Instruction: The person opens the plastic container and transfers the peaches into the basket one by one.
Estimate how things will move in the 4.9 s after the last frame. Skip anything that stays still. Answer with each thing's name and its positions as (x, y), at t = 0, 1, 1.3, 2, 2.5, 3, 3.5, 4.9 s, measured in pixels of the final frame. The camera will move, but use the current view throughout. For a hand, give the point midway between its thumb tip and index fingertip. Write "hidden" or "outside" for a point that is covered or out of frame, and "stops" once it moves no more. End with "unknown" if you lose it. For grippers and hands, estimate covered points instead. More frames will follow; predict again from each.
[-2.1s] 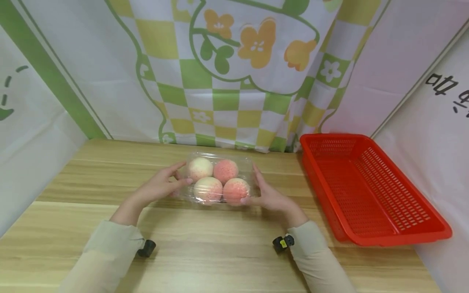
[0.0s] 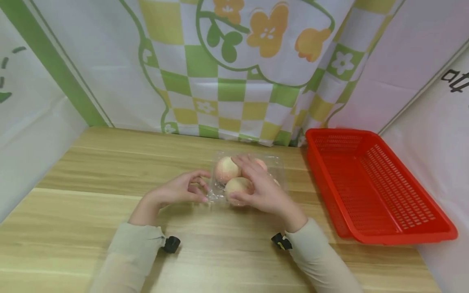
right hand: (226, 175) (216, 186) (213, 186) (214, 187) (232, 182) (255, 183) (264, 183) (261, 178)

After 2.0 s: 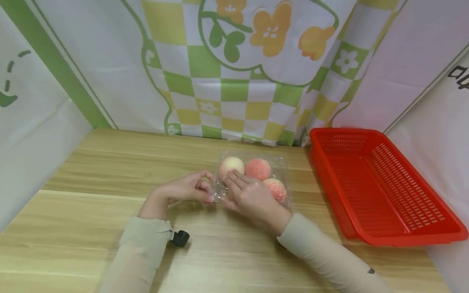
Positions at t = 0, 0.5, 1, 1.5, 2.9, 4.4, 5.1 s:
clear plastic clamshell container: (251, 180) (250, 179) (250, 179) (251, 178) (248, 180) (243, 173) (241, 166)
left hand: (209, 190) (210, 191) (209, 192) (211, 191) (208, 192) (204, 184) (203, 178)
right hand: (217, 187) (236, 182) (259, 183) (268, 183) (265, 178) (262, 158) (269, 133)

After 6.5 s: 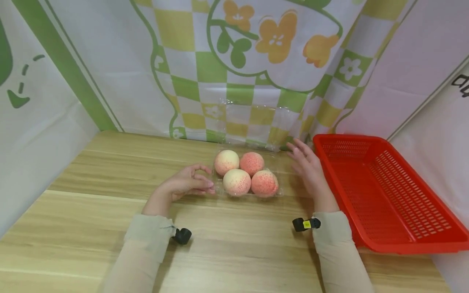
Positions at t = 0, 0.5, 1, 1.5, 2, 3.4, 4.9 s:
pink peach: (264, 183) (264, 183) (268, 182) (267, 183) (269, 183) (271, 178) (290, 155)
right hand: (285, 144) (262, 162) (255, 174) (253, 179) (252, 180) (257, 173) (274, 149)

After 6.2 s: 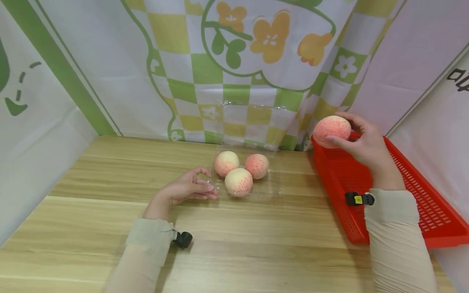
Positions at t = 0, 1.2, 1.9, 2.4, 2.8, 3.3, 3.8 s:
pink peach: (331, 132) (346, 146) (338, 157) stops
right hand: (322, 128) (337, 141) (327, 153) (326, 156) (324, 158) (321, 153) (318, 142)

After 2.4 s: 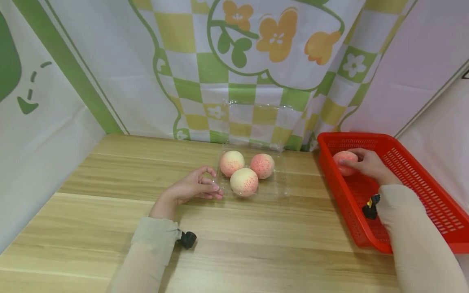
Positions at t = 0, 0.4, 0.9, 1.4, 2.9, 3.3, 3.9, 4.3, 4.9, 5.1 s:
right hand: (333, 157) (331, 159) (328, 153) (324, 142) (265, 149) (261, 158) (256, 164) (251, 165) stops

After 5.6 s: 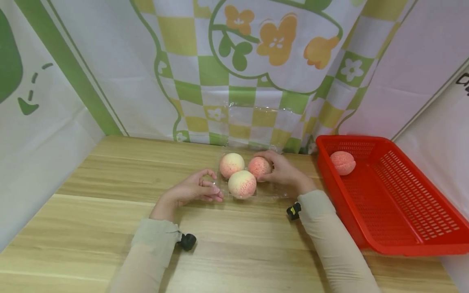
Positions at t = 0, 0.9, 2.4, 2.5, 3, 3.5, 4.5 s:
pink peach: (259, 168) (263, 165) (273, 148) (275, 147) (281, 140) (291, 135) (332, 137)
right hand: (249, 167) (252, 164) (263, 148) (264, 146) (270, 140) (279, 135) (319, 135)

